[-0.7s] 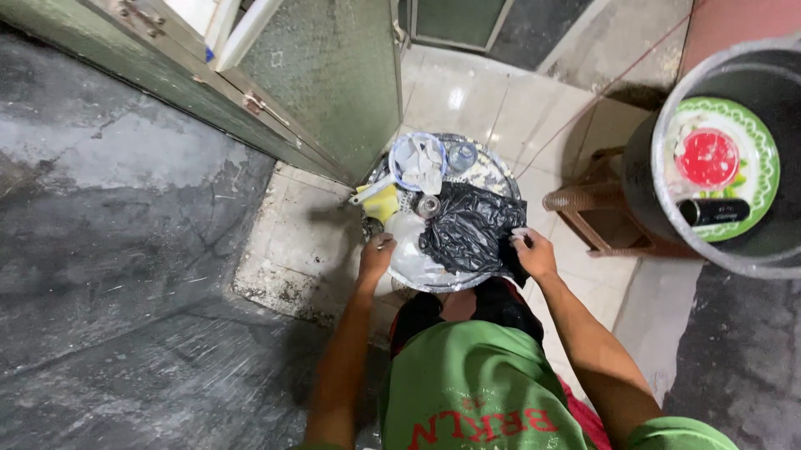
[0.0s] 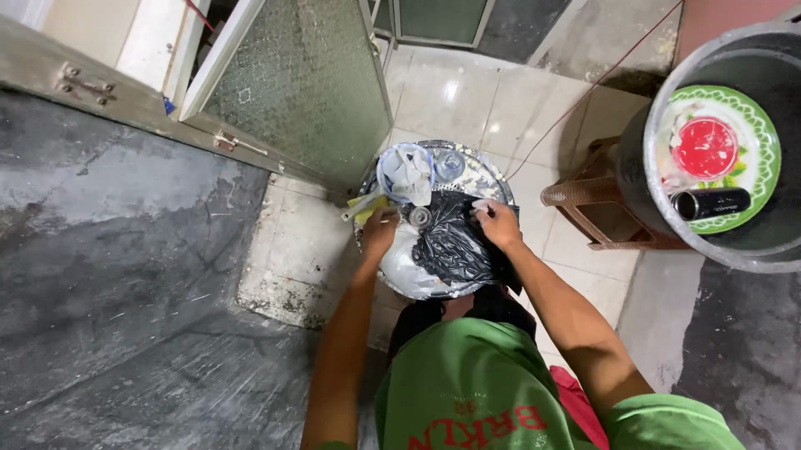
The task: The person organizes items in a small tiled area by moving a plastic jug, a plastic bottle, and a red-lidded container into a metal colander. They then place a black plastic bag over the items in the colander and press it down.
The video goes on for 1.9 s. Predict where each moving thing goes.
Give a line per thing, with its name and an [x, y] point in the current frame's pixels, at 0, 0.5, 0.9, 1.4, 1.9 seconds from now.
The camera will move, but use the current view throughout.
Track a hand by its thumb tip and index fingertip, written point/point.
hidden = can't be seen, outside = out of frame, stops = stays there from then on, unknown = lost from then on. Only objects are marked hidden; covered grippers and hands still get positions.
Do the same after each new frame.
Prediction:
blue-rimmed plastic strainer with white scraps: [407, 174] [407, 174] [406, 177] [383, 168] [366, 173]
left hand: [395, 217]/[393, 211] [377, 212]/[369, 196] [380, 221]/[365, 202] [375, 218]/[363, 211] [361, 236]/[353, 226]
right hand: [480, 213]/[475, 206] [473, 198]/[474, 193] [469, 209]/[466, 204] [487, 204]/[485, 202] [417, 221]/[414, 216]

